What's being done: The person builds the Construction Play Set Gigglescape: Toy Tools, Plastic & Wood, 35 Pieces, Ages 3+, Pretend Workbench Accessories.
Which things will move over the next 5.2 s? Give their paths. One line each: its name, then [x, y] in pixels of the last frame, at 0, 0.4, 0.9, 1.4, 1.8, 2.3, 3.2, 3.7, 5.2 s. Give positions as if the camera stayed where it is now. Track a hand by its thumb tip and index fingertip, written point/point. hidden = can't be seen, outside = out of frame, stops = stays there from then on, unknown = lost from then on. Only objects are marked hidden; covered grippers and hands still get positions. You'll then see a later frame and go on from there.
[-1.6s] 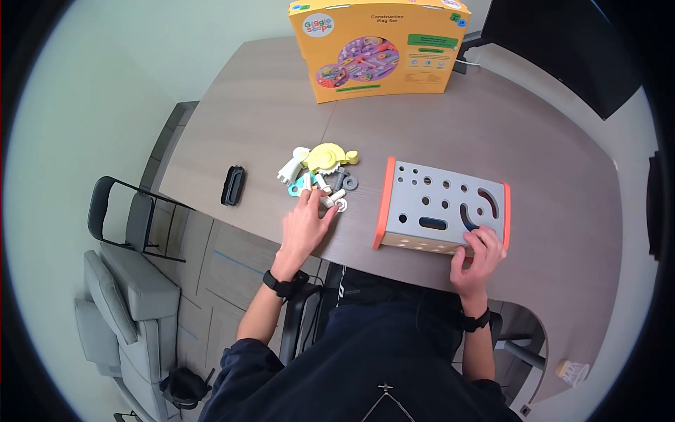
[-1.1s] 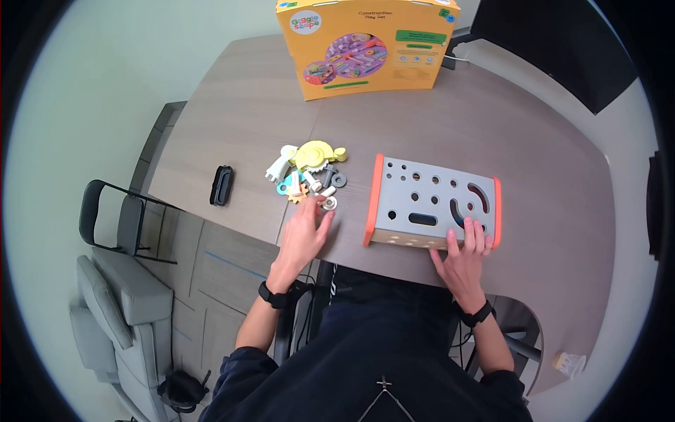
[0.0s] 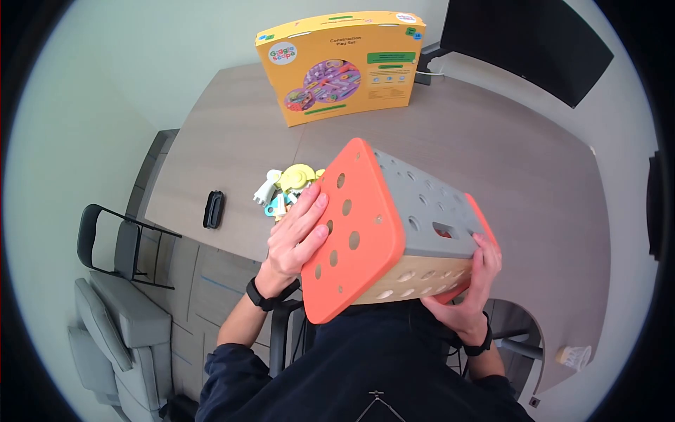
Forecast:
wooden toy toolbox with red ends: [395, 232] [396, 203] [409, 221] [407, 226] [406, 227] [406, 227] [406, 227] [406, 227] [416, 226]
white toy bolt: [308, 213] [308, 213] [308, 213] [308, 213] [313, 216] [318, 219] [342, 269] [330, 250] [347, 248]
white toy nut: [314, 220] [314, 220] [314, 220] [314, 220] [314, 220] [324, 227] [354, 278] [386, 241] [373, 240]
left hand: [332, 232]/[324, 219] [321, 184]/[299, 163] [346, 224]/[343, 209] [325, 221]/[333, 209] [313, 232]/[308, 217] [320, 233]/[319, 229] [340, 282]/[343, 279] [327, 252]/[332, 246] [343, 244]/[348, 240]
right hand: [423, 289]/[473, 247] [477, 314]/[518, 243] [487, 244]/[464, 226] [480, 243]/[461, 230] [496, 283]/[499, 262] [419, 273]/[416, 265] [351, 290]/[354, 270] [385, 248]/[392, 234] [375, 242]/[379, 237]

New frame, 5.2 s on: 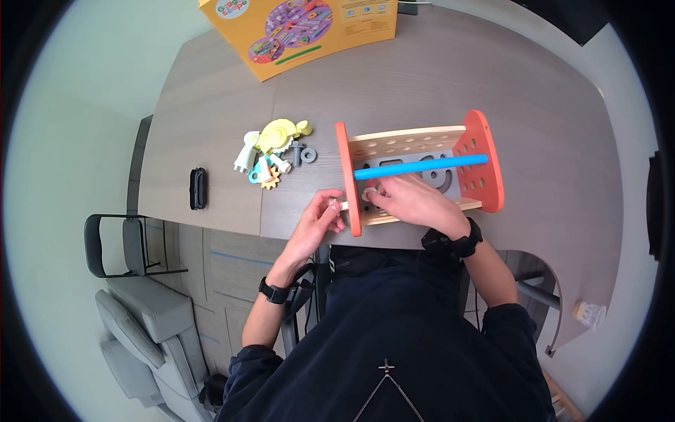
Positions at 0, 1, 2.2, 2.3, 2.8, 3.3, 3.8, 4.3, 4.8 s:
left hand: [336, 202]/[342, 196] [332, 204]/[339, 208] [336, 210]/[336, 212] [338, 209]/[338, 210] [338, 208]/[337, 210] [338, 205]/[341, 205] [337, 204]/[341, 211] [335, 203]/[340, 199] [338, 204]/[342, 207]
right hand: [372, 197]/[377, 190] [366, 206]/[364, 196] stops

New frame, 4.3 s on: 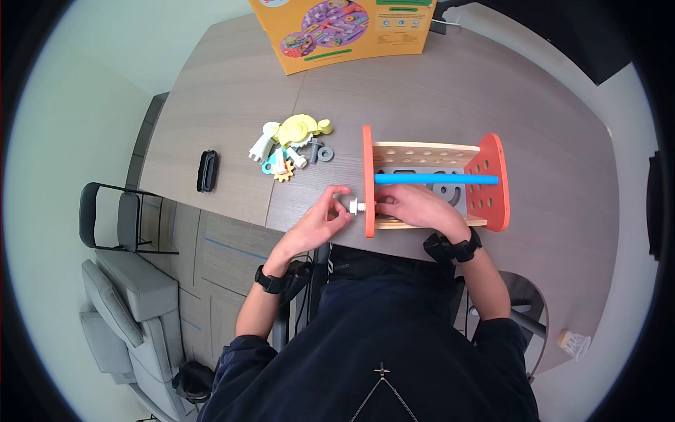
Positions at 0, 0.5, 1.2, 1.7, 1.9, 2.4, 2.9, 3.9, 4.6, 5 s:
left hand: [347, 203]/[351, 200] [350, 204]/[352, 208] [352, 201]/[354, 206] [351, 199]/[353, 205] [358, 216]/[357, 211] [356, 206]/[359, 208] [354, 204]/[356, 210] [358, 206]/[357, 211] [358, 214]/[353, 205] [358, 213]/[354, 204]

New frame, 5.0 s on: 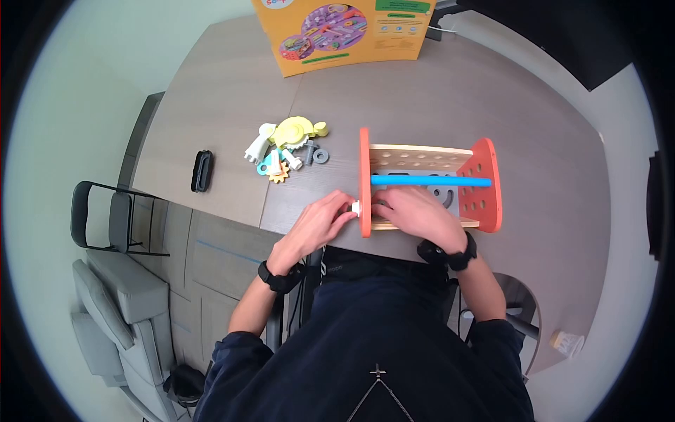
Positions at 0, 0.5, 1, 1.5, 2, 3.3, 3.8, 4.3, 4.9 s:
wooden toy toolbox with red ends: [427, 186] [427, 188] [427, 201] [401, 215] [422, 181] [416, 166] stops
white toy bolt: [358, 208] [357, 209] [359, 215] hidden hidden [345, 138] stops
white toy bolt: [292, 159] [292, 159] [292, 159] [292, 159] [292, 159] [292, 159] [295, 164] [300, 164] [303, 169]
left hand: [353, 214]/[349, 205] [354, 215]/[351, 205] [338, 216]/[347, 214] [301, 185]/[342, 201] [358, 221]/[333, 166] [298, 168]/[294, 152] [296, 176]/[289, 159] [301, 170]/[296, 160] [305, 175]/[300, 166]
right hand: [377, 209]/[378, 202] [483, 187]/[491, 164] [488, 209]/[491, 186] [464, 268]/[466, 257] [520, 220]/[488, 192] [489, 184]/[481, 158] stops

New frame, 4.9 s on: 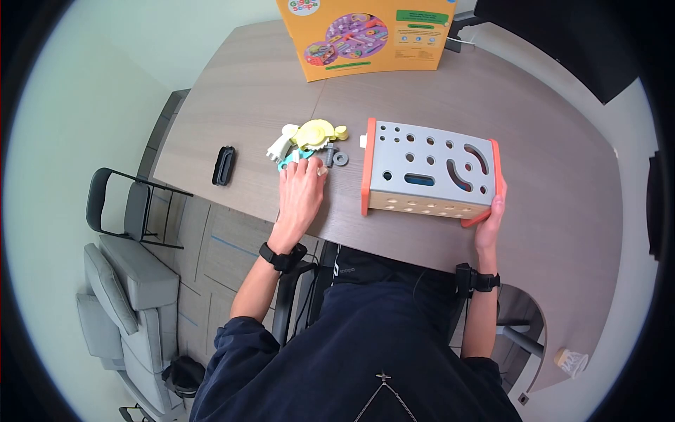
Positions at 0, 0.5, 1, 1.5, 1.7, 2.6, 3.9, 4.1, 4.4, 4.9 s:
orange toy gear: hidden hidden hidden hidden hidden hidden [356, 235] [369, 242] [393, 239] [407, 235]
smooth white toy peg: hidden hidden hidden [295, 160] [296, 161] hidden [342, 222] [361, 229] [381, 241] [400, 241]
left hand: [323, 175]/[319, 167] [323, 175]/[319, 167] [322, 175]/[319, 166] [323, 184]/[319, 172] [328, 185]/[326, 170] [317, 181]/[315, 165] [353, 252]/[349, 231] [362, 257]/[364, 240] [374, 264]/[383, 250] [399, 254]/[403, 226]
right hand: [501, 194]/[492, 169] [500, 194]/[492, 169] [499, 195]/[493, 169] [500, 194]/[492, 169] [500, 195]/[492, 169] [501, 196]/[492, 170] [367, 237]/[355, 213] [379, 234]/[362, 222] [405, 233]/[388, 227] [407, 245]/[403, 218]

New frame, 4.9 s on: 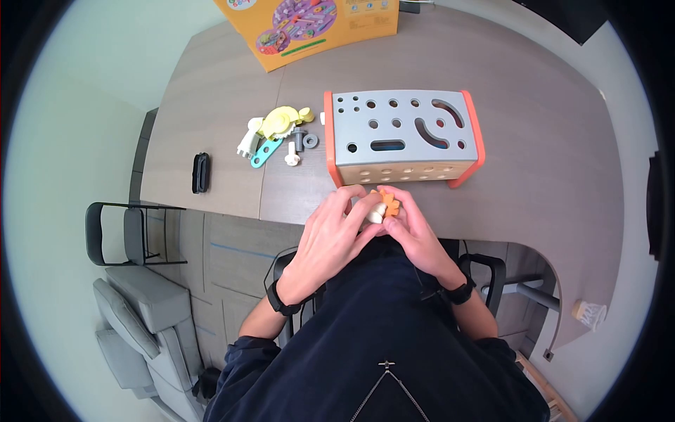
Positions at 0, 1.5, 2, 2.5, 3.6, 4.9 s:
wooden toy toolbox with red ends: [403, 137] [403, 137] [403, 137] [403, 137] [405, 126] [397, 193]
white toy bolt: [323, 118] [323, 118] [323, 118] [323, 118] [323, 105] [374, 143]
orange toy gear: [389, 206] [388, 185] [388, 181] [388, 177] [388, 164] hidden
smooth white toy peg: [377, 213] [388, 188] [388, 185] [388, 182] [389, 171] [416, 178]
left hand: [379, 227]/[377, 197] [384, 198]/[372, 153] [384, 191]/[373, 155] [384, 186]/[373, 157] [328, 156]/[325, 123] [344, 196]/[344, 176]
right hand: [386, 216]/[378, 189] [400, 195]/[400, 182] [395, 193]/[396, 186] [394, 187]/[400, 185] [420, 170]/[416, 147] [429, 207]/[426, 217]

